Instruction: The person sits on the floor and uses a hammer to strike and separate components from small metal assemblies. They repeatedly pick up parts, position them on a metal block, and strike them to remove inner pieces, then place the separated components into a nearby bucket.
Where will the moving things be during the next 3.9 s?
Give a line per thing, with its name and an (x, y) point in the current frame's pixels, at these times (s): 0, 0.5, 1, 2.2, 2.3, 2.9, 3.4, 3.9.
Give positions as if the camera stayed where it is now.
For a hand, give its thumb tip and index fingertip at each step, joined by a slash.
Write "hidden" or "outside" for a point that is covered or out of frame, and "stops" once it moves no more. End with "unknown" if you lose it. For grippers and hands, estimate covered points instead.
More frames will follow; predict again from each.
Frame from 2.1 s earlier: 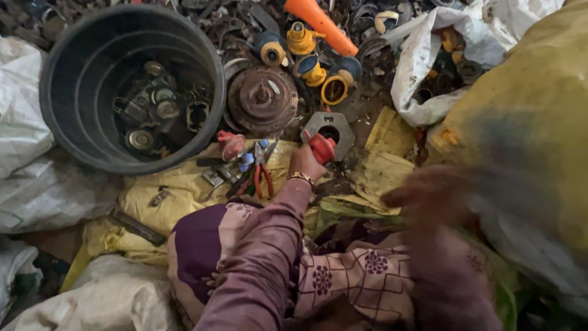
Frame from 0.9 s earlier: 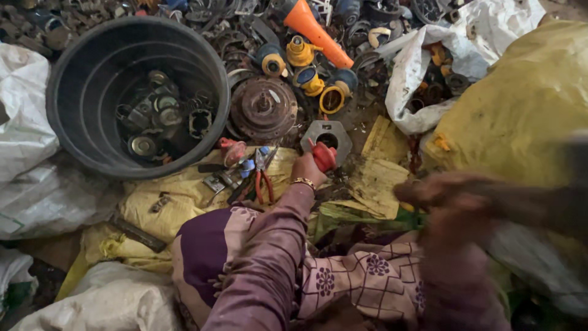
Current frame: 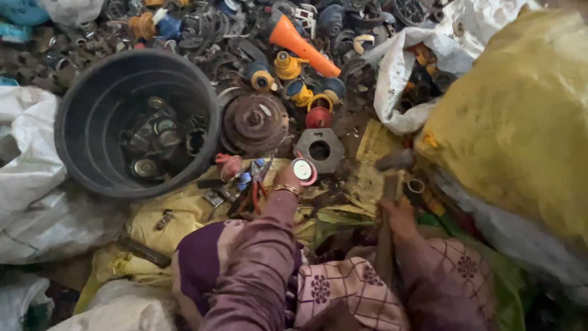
hammer with wooden handle: (390, 195) (368, 202) stops
red domed regulator cap: (318, 119) (318, 119) (318, 119) (325, 128) (353, 150) (332, 188) (317, 216) (339, 200)
small metal ring: (415, 186) (415, 186) (415, 186) (415, 186) (415, 186) (409, 191) (383, 141) hidden
left hand: (303, 164)/(303, 165) (327, 174)/(331, 171) (339, 156)/(337, 150) (337, 134)/(331, 132) (354, 156)/(350, 151) (405, 210)/(405, 206) (384, 154)/(383, 141) (335, 223)/(324, 209)
right hand: (386, 197)/(382, 199) (360, 193)/(364, 195) (359, 192)/(361, 196) (364, 185)/(354, 186) (379, 186)/(364, 184) (320, 224)/(316, 221) (318, 218)/(316, 217) (367, 185)/(335, 191)

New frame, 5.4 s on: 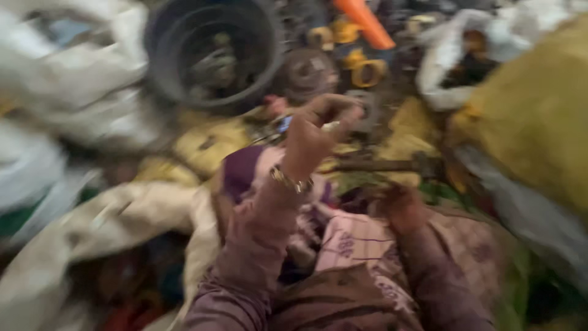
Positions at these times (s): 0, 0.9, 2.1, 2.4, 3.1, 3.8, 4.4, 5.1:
red regulator housing: hidden (328, 121) (347, 122) (347, 121) (339, 128) (324, 117) (338, 132) (384, 162)
round metal diaphragm disc: hidden (331, 125) (357, 130) (359, 135) (349, 141) (266, 105) (201, 75) (201, 75)
left hand: (348, 118)/(348, 114) (305, 98)/(316, 100) (340, 114)/(349, 115) (343, 116)/(347, 118) (331, 110)/(336, 121) (318, 110)/(326, 113) (321, 106)/(338, 118) (340, 138)/(332, 139)
right hand: (411, 179)/(389, 179) (320, 133)/(337, 102) (347, 134)/(353, 127) (353, 137)/(357, 128) (345, 151)/(351, 141) (395, 124)/(396, 120) (383, 133)/(375, 135) (400, 180)/(377, 164)

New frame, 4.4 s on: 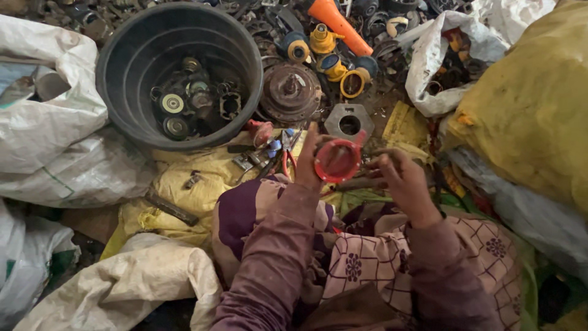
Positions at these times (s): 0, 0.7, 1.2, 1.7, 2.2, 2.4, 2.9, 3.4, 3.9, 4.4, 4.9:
hammer with wooden handle: (369, 181) (369, 181) (369, 181) (369, 181) (369, 181) (369, 181) (369, 181) (369, 181) (369, 181) (396, 178) (430, 183)
red regulator housing: (337, 160) (385, 187) (412, 183) (402, 181) (397, 178) (399, 180) (396, 181) (398, 182) (339, 123) (332, 134) (332, 131)
red-handled pliers: hidden (330, 225) (330, 225) (334, 194) (364, 185) (372, 184) (386, 195) (379, 196) (336, 151) (330, 153) (329, 151)
left hand: (313, 130)/(333, 140) (334, 156)/(325, 156) (320, 174)/(318, 172) (324, 173)/(317, 171) (355, 198)/(345, 187) (358, 202)/(349, 193) (370, 212)/(360, 214) (369, 218)/(347, 202) (322, 175)/(307, 158) (317, 168)/(308, 166) (321, 163)/(314, 163)
right hand: (384, 156)/(374, 155) (407, 201)/(378, 183) (432, 176)/(416, 168) (418, 174)/(404, 168) (419, 172)/(401, 170) (420, 172)/(402, 172) (418, 173)/(401, 171) (417, 173)/(403, 175) (395, 177)/(386, 181) (371, 165)/(379, 172) (423, 163)/(418, 167)

